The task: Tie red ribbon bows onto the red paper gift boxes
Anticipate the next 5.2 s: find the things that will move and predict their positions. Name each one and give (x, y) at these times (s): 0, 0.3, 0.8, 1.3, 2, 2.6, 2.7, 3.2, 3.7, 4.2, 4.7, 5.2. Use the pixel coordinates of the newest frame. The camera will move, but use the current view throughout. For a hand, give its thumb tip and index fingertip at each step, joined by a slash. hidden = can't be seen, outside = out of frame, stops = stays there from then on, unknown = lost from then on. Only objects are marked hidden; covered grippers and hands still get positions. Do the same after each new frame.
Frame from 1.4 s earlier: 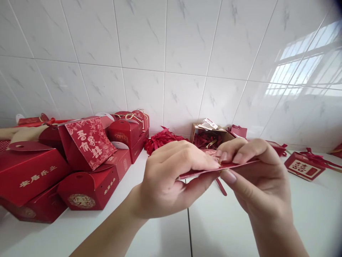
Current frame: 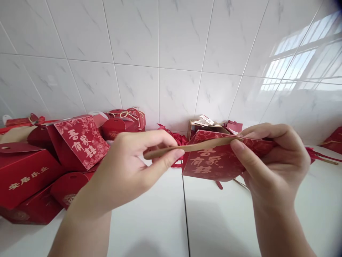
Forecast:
red floral paper gift box: (216, 157) (197, 176) (203, 162) (201, 164) (201, 160) (205, 161) (205, 160) (191, 160) (196, 157) (196, 172) (190, 180) (187, 184)
tan leather handle strap: (192, 146) (161, 139) (182, 178) (180, 172) (179, 167) (180, 168) (181, 171) (192, 182) (190, 188) (188, 147) (191, 139) (195, 141)
left hand: (179, 154)/(179, 159) (158, 130)/(149, 119) (185, 154)/(201, 152) (204, 163)/(206, 162) (206, 159)/(206, 160) (206, 163)/(208, 160) (208, 165)/(210, 162) (203, 173)/(213, 166) (202, 176)/(211, 171) (197, 156)/(182, 107) (194, 142)/(184, 120) (195, 144)/(188, 123)
right hand: (232, 146)/(250, 144) (212, 178)/(224, 176) (212, 179)/(224, 181) (210, 179)/(218, 185) (210, 177)/(217, 181) (212, 175)/(221, 176) (212, 175)/(222, 175) (213, 167)/(221, 174) (213, 170)/(223, 177) (204, 154)/(213, 152) (190, 155)/(188, 150) (188, 161)/(184, 154)

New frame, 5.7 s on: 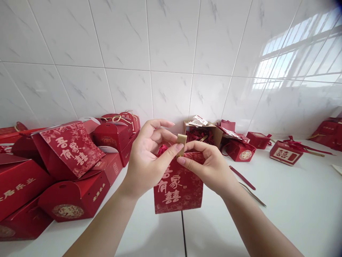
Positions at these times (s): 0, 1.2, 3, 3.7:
red floral paper gift box: (178, 185) (162, 192) (245, 141) (245, 141)
tan leather handle strap: (182, 143) (172, 151) hidden (250, 150)
red floral paper gift box: (69, 149) (69, 149) (77, 148) (146, 142)
left hand: (182, 145)/(173, 128) (171, 149)/(167, 130) (89, 142)/(62, 131) (142, 129)/(129, 111)
right hand: (176, 162)/(178, 154) (182, 167)/(179, 172) (244, 128)/(244, 118) (201, 139)/(209, 118)

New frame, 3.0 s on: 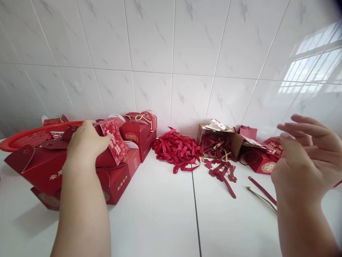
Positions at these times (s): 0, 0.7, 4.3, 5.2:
red floral paper gift box: (112, 141) (174, 141) (176, 160) (201, 181)
red leather handle strap: hidden hidden (213, 147) (223, 147)
left hand: (120, 136)/(101, 124) (169, 129)/(157, 111) (179, 135)/(175, 128) (207, 160)/(210, 158)
right hand: (283, 137)/(285, 126) (229, 144)/(240, 123) (212, 148)/(212, 144) (226, 150)/(226, 141)

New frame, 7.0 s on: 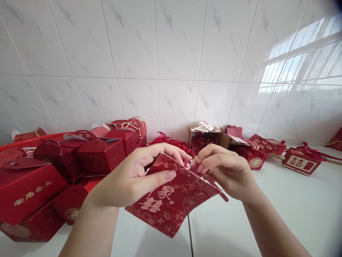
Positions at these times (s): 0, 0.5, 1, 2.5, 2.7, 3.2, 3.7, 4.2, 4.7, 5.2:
red floral paper gift box: (170, 196) (169, 202) (173, 199) (184, 171) (184, 171) (188, 169) (189, 167) (189, 167) (191, 165) (207, 176)
red leather handle strap: (196, 169) (197, 181) (201, 180) (202, 163) (202, 162) (203, 156) (207, 160) (204, 159) (206, 162) (209, 189)
left hand: (177, 172)/(186, 169) (176, 183)/(188, 182) (180, 180)/(190, 181) (185, 158)/(190, 151) (186, 159)/(192, 153) (188, 163)/(196, 160) (186, 162)/(196, 159) (186, 159)/(193, 153) (189, 162)/(199, 159) (206, 190)/(195, 185)
right hand: (205, 165)/(199, 176) (204, 173)/(194, 185) (205, 169)/(193, 179) (209, 158)/(199, 158) (208, 159)/(198, 159) (213, 159)/(212, 159) (216, 160)/(212, 162) (213, 159)/(210, 163) (211, 161)/(210, 163) (210, 193)/(207, 151)

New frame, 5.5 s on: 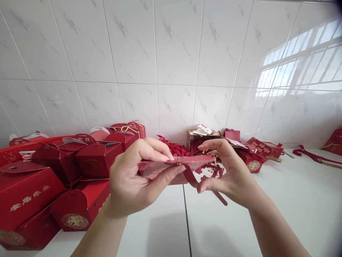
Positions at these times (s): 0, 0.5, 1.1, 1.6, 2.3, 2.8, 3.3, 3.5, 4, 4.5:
red floral paper gift box: (174, 170) (168, 168) (182, 185) (176, 181) (181, 181) (183, 168) (186, 170) (185, 177) (178, 173) (178, 187)
red leather handle strap: (191, 177) (198, 159) (238, 171) (221, 175) (216, 186) (206, 189) (218, 203) (223, 218) (211, 199) (206, 162)
left hand: (180, 168)/(167, 167) (170, 152)/(156, 154) (202, 190)/(201, 189) (194, 183)/(192, 182) (194, 181)/(187, 181) (186, 170)/(180, 181) (197, 179)/(182, 187) (199, 187)/(194, 182) (192, 176)/(188, 151) (184, 164)/(181, 159)
right hand: (194, 191)/(201, 152) (215, 169)/(217, 168) (237, 164)/(232, 149) (206, 173)/(200, 169) (205, 181)/(198, 179) (207, 180)/(199, 185) (209, 188)/(207, 196) (213, 197)/(210, 207) (206, 188)/(199, 183) (186, 171)/(185, 166)

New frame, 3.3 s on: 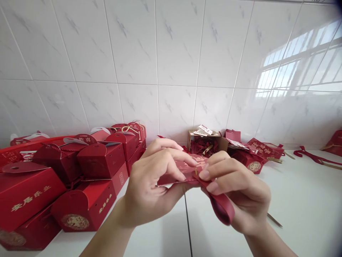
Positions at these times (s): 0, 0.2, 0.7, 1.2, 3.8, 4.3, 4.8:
red floral paper gift box: (188, 171) (187, 178) (180, 174) (180, 189) hidden hidden hidden
red leather handle strap: (221, 205) (226, 220) (213, 201) (207, 163) hidden hidden hidden
small red gift box with rounded flaps: (101, 159) (101, 159) (101, 159) (101, 159) (109, 160) (146, 175) (190, 193)
left hand: (199, 180)/(184, 189) (201, 189)/(197, 184) (193, 178)/(190, 152) (185, 166)/(183, 160) (120, 152)/(98, 143) unknown
right hand: (211, 189)/(209, 198) (215, 199)/(213, 210) (208, 189)/(201, 185) (188, 173)/(187, 167) unknown

